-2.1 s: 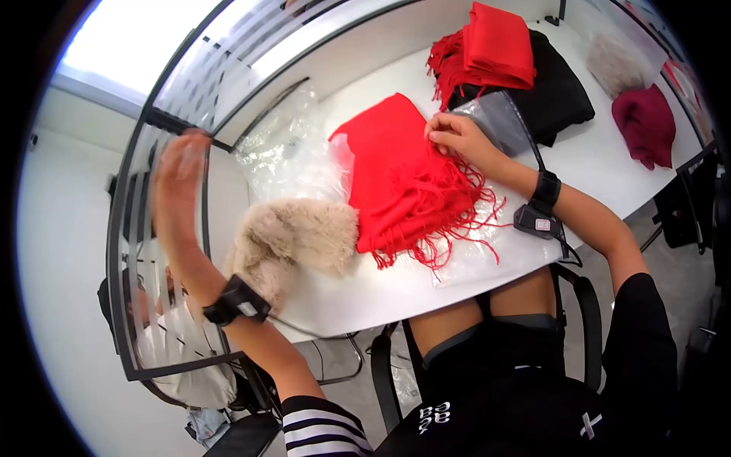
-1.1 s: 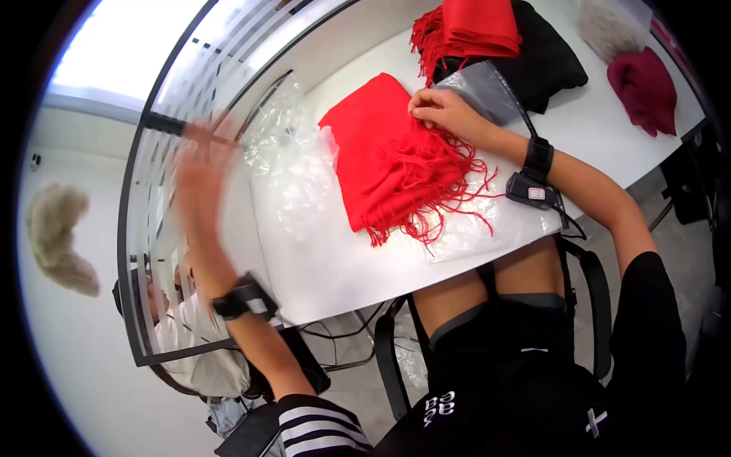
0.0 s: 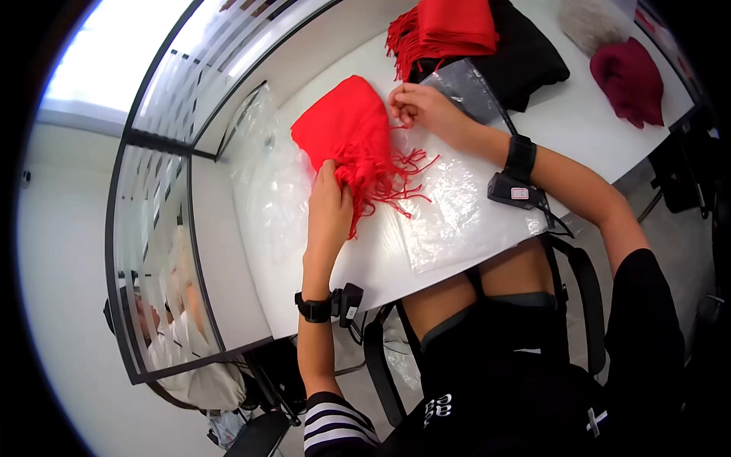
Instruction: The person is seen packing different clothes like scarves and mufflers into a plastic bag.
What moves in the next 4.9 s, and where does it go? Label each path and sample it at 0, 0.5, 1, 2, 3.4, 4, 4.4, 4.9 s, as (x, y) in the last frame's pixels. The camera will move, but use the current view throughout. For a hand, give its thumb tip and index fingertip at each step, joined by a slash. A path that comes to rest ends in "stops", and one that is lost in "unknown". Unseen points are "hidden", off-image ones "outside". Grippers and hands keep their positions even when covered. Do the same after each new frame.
red fringed scarf: (349, 139) (239, 186) (134, 257) (134, 257) hidden hidden hidden hidden
maroon scarf: (628, 80) (628, 80) (628, 80) (628, 80) (59, 220) (174, 256) stops
clear plastic bag with black zip strip: (459, 192) (459, 192) (459, 192) (433, 182) (426, 193) (426, 193) (426, 193) (421, 200)
left hand: (343, 181)/(339, 163) (163, 223)/(158, 196) (139, 186)/(148, 159) (369, 159)/(369, 148) (64, 256)/(72, 192) (434, 140)/(446, 146) (427, 157)/(433, 156) (351, 141)/(331, 129)
right hand: (396, 93)/(389, 101) (398, 87)/(391, 104) (395, 90)/(391, 105) (438, 73)/(425, 47) (437, 83)/(411, 85) (503, 61)/(495, 55) (539, 46)/(530, 51) (381, 144)/(351, 120)

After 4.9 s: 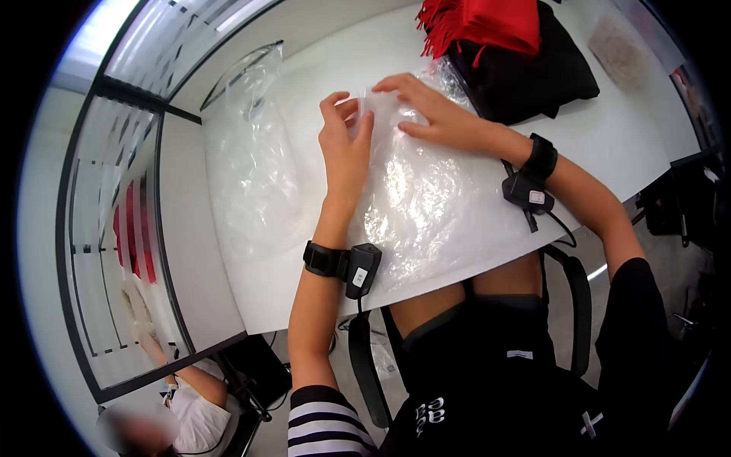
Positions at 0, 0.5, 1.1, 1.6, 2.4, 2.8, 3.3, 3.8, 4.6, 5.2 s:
clear plastic bag with black zip strip: (432, 192) (441, 200) (441, 190) (441, 194) (443, 192) (443, 192) (446, 196) (448, 204) (451, 207) (455, 208)
left hand: (366, 115)/(344, 97) (390, 114)/(363, 99) (392, 117)/(376, 112) (391, 120)/(382, 123) (395, 125)/(387, 120) (395, 123)/(386, 119) (386, 120)/(383, 121) (384, 119)/(387, 120) (382, 121)/(387, 121) (389, 112)/(392, 117)
right hand: (403, 124)/(374, 90) (400, 133)/(386, 116) (406, 110)/(406, 104) (405, 124)/(406, 117) (404, 110)/(412, 109) (409, 118)/(400, 113) (410, 124)/(401, 121) (399, 138)/(403, 136) (398, 145)/(401, 145) (408, 152)/(398, 146)

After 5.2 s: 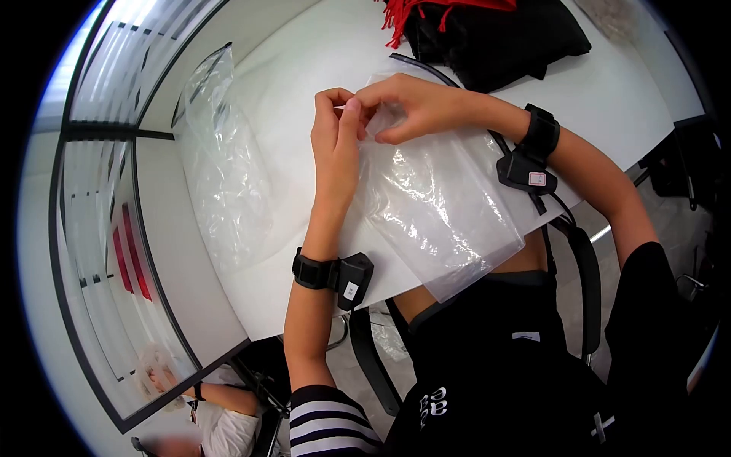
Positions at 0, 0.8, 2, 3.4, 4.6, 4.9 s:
clear plastic bag with black zip strip: (443, 190) (446, 187) (445, 192) (429, 172) stops
left hand: (350, 95)/(356, 98) (370, 106)/(351, 95) (339, 72)/(356, 100) (356, 102)/(348, 97) (376, 114)/(369, 111) (371, 112)/(363, 116)
right hand: (378, 137)/(366, 131) (380, 134)/(368, 125) (379, 154)/(374, 147) (371, 92)/(355, 77) (369, 89)/(372, 84) (367, 106)/(371, 101)

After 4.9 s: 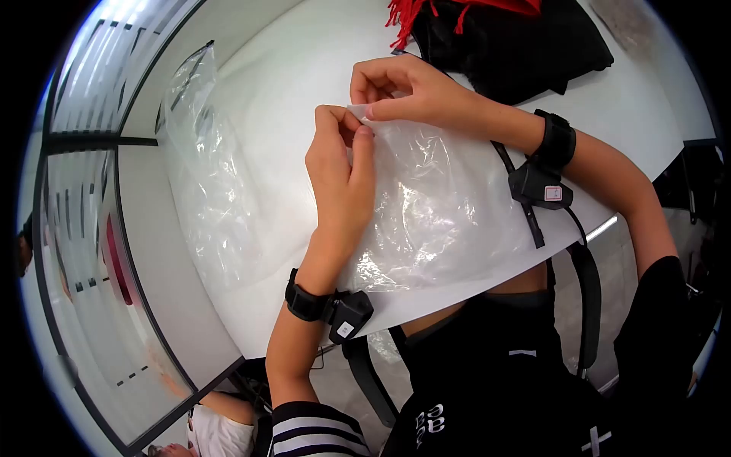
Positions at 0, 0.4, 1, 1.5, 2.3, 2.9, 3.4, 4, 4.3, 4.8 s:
clear plastic bag with black zip strip: (434, 192) (436, 202) (434, 201) (436, 204) (441, 207) stops
left hand: (365, 123)/(356, 127) (354, 123)/(357, 143) (340, 110)/(335, 125) (308, 110)/(320, 127) (316, 108)/(327, 125) (323, 110)/(334, 127) (327, 109)/(337, 125) stops
right hand: (361, 117)/(366, 110) (369, 144)/(379, 138) (358, 134)/(345, 120) (364, 133)/(358, 133) (367, 136)/(359, 133) (365, 137)/(355, 139) (366, 132)/(358, 130) (365, 136)/(358, 140) (365, 133)/(361, 137) (364, 132)/(363, 135)

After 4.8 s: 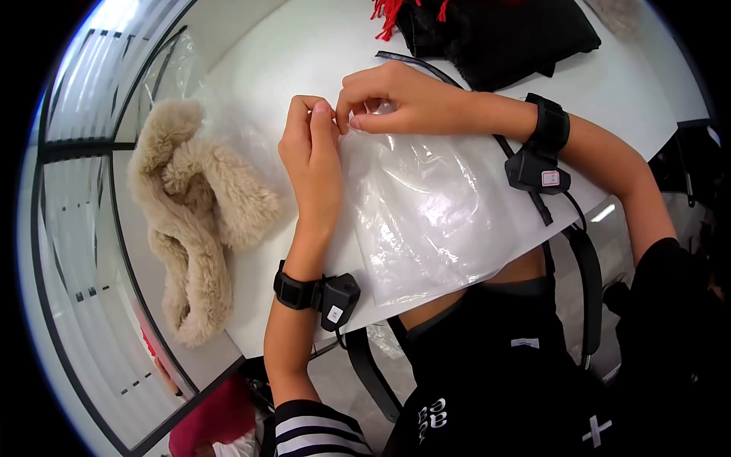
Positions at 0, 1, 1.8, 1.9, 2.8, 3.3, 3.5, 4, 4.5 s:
clear plastic bag with black zip strip: (436, 192) (437, 192) (440, 199) (440, 200) (440, 202) stops
right hand: (354, 120)/(354, 124) (357, 129)/(353, 121) (364, 149)/(366, 139) (365, 152)/(367, 141) (368, 150)/(368, 138) (367, 159)/(366, 142) (370, 160)/(369, 140) (363, 155)/(370, 138) (371, 154)/(371, 137)

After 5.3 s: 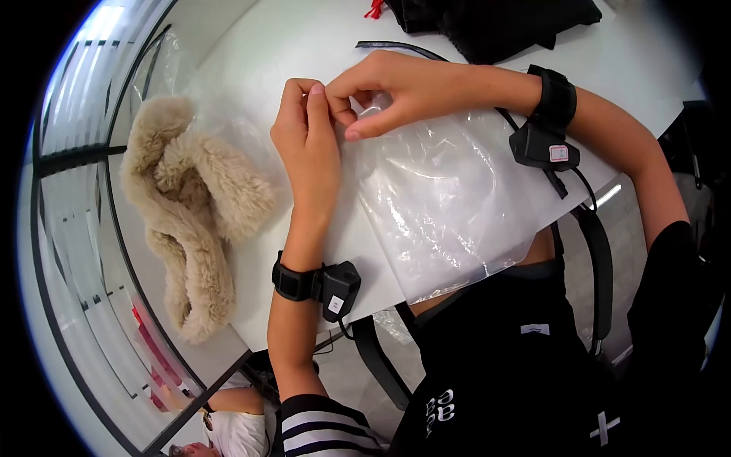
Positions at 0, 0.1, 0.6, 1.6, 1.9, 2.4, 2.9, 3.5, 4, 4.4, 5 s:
right hand: (354, 138)/(365, 121) (358, 137)/(367, 120) (367, 142)/(372, 122) (358, 140)/(366, 122) (361, 141)/(366, 122) (357, 142)/(364, 123) (361, 144)/(366, 121) (360, 127)/(356, 123) (368, 123)/(357, 132) (369, 127)/(357, 135) (368, 124)/(354, 126)

